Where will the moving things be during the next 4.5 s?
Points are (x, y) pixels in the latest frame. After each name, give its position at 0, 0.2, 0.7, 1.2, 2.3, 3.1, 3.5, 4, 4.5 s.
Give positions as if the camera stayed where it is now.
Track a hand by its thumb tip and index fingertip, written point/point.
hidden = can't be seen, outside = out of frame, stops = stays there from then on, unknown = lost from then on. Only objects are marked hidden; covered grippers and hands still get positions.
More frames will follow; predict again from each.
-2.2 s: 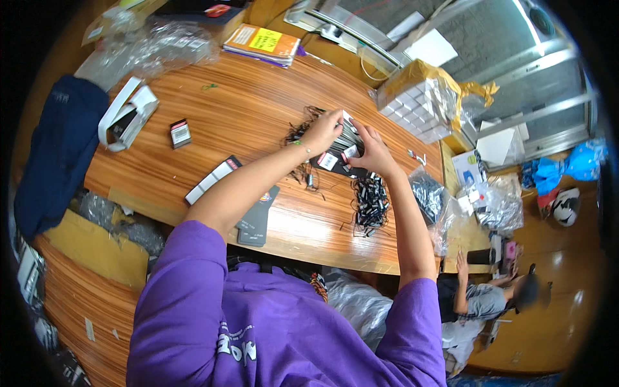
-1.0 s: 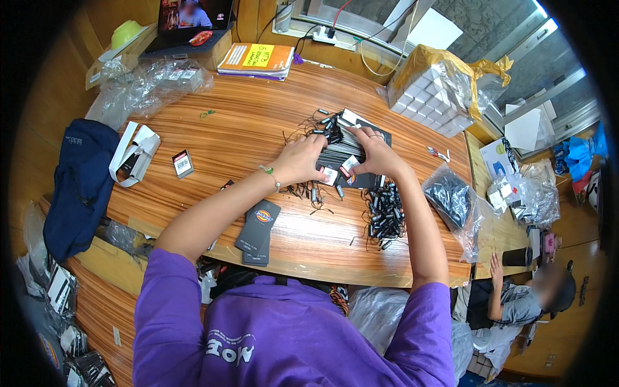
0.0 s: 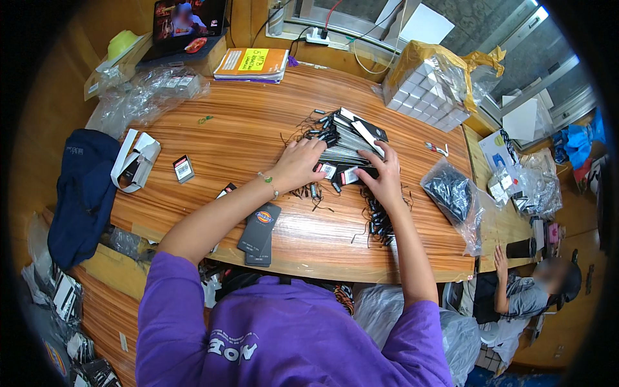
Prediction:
stack of black hang tags with strings: (342, 153) (342, 153) (338, 151) (329, 151) (329, 152) (330, 152) (332, 154) (333, 148) (333, 147)
left hand: (324, 174)/(322, 150) (324, 174)/(321, 150) (324, 174)/(322, 151) (323, 170)/(322, 148) (341, 123)/(357, 111) (366, 121)/(361, 122) (355, 128)/(354, 125) (353, 126)/(362, 126) (358, 123)/(347, 125)
right hand: (358, 172)/(361, 153) (373, 169)/(377, 157) (347, 180)/(349, 168) (338, 173)/(337, 150) (335, 174)/(344, 140) (334, 174)/(350, 137) (333, 172)/(352, 128) (329, 173)/(348, 127) (327, 173)/(347, 128)

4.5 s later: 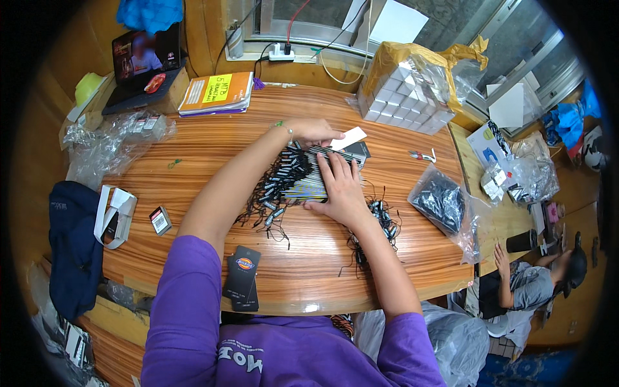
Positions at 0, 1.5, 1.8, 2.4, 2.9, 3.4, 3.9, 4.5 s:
stack of black hang tags with strings: (309, 177) (311, 179) (310, 178) (308, 177) (306, 176) (309, 178) (304, 175) (296, 165)
single black and white hang tag set with string: (350, 144) (349, 138) (348, 138) (346, 136) (328, 131) stops
left hand: (335, 143)/(323, 147) (329, 142)/(329, 138) (326, 135)/(327, 133) (320, 127)/(321, 128) (297, 130)/(295, 125) (339, 150)/(333, 154) (308, 131)/(311, 132) (306, 159)/(296, 136)
right hand: (307, 204)/(322, 154) (308, 206)/(324, 154) (309, 206)/(323, 155) (310, 207)/(321, 156) (311, 207)/(321, 157) (312, 205)/(329, 151) (312, 203)/(328, 154) (300, 195)/(310, 140)

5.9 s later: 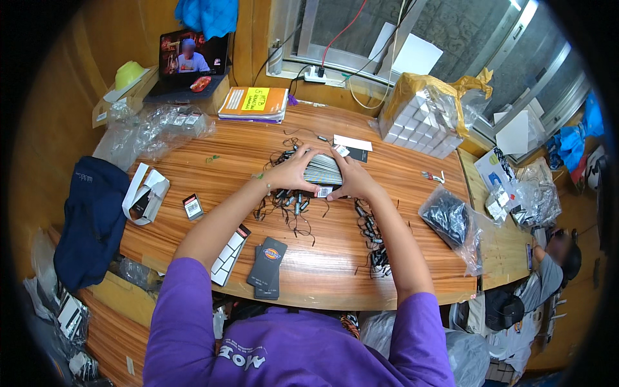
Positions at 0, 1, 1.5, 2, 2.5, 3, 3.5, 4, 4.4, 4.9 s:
stack of black hang tags with strings: (320, 172) (319, 171) (321, 174) (318, 170) (314, 172) (314, 173) (313, 172) (309, 169) stops
single black and white hang tag set with string: (352, 148) (352, 148) (352, 148) (352, 148) (352, 148) (352, 148) (350, 149) (334, 118) (290, 107) (293, 119)
left hand: (318, 193)/(322, 151) (322, 158)/(317, 140) (328, 160)/(321, 143) (318, 187)/(317, 139) (319, 197)/(319, 146) (318, 196)/(324, 146) (328, 146)/(330, 134) (330, 99)/(333, 94) (299, 77)/(297, 74) (286, 101)/(282, 98)
right hand: (331, 198)/(333, 152) (327, 195)/(332, 152) (326, 199)/(334, 152) (327, 193)/(335, 152) (322, 196)/(327, 151) (324, 198)/(326, 150) (317, 194)/(324, 154) stops

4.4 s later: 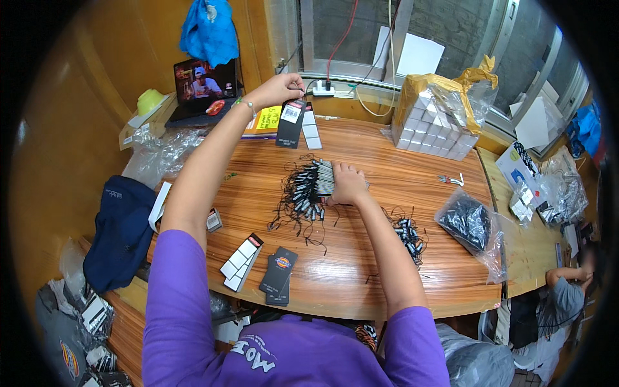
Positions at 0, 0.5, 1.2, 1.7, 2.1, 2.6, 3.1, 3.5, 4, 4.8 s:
single black and white hang tag set with string: (295, 124) (300, 135) (302, 137) (336, 131) (342, 150) (333, 145) (341, 160) (352, 135) (342, 162) hidden
left hand: (301, 94)/(299, 92) (291, 118)/(288, 116) (302, 107)/(301, 108) (321, 101)/(323, 102) (323, 138)/(331, 137) (317, 139)/(319, 133) (322, 161)/(325, 157) (336, 134)/(335, 130) (327, 162)/(334, 155) (338, 162)/(332, 168)

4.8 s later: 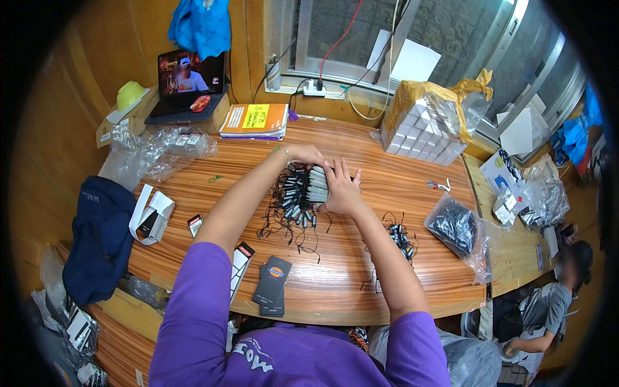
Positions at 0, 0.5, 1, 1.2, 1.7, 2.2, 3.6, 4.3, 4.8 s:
stack of black hang tags with strings: (315, 185) (316, 186) (334, 163) (350, 159) (371, 156) (365, 149) (383, 156) (387, 133) (382, 123)
left hand: (328, 165)/(320, 171) (305, 164)/(302, 158) (288, 156)/(286, 147) (317, 138)/(313, 128) (346, 146)/(352, 135) (322, 124)/(331, 120) (347, 130)/(344, 129) (406, 190)/(387, 172) (374, 159)/(369, 156)
right hand: (323, 204)/(330, 161) (325, 208)/(324, 165) (349, 171)/(336, 138) (369, 154)/(343, 133) (390, 145)/(354, 126) (390, 141)/(353, 114) (409, 147)/(366, 121) (426, 152)/(385, 106) (422, 140)/(382, 91)

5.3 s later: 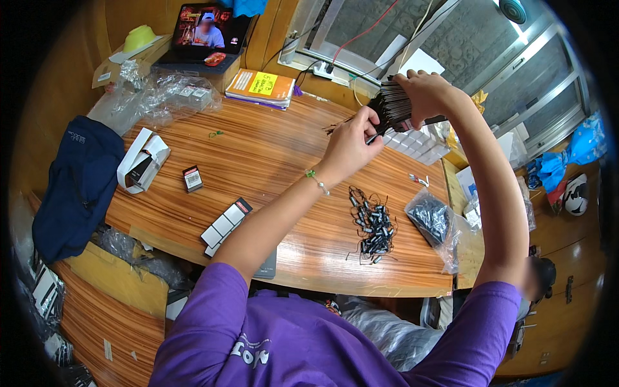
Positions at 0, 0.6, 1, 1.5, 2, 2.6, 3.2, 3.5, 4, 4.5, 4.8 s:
stack of black hang tags with strings: (395, 104) (398, 106) (394, 105) (381, 100) (373, 112) (378, 122) (379, 124) (388, 120) (372, 122) (389, 142) (395, 151)
left hand: (379, 139)/(374, 125) (408, 208)/(405, 179) (402, 154)/(399, 136) (348, 82)/(365, 79) (328, 77)/(337, 78) (312, 78)/(331, 84) (297, 102)/(310, 105) (300, 102)/(310, 106) (345, 122)/(359, 130) (348, 116)/(351, 122) (325, 102)/(330, 110)
right hand: (421, 126)/(401, 82) (425, 125)/(403, 81) (423, 124)/(394, 76) (407, 126)/(384, 74) (392, 141)/(382, 84) (388, 150)/(387, 96) (396, 149)/(379, 101) (405, 144)/(383, 104) (399, 143)/(378, 114) (415, 168)/(393, 115) (411, 176)/(405, 124)

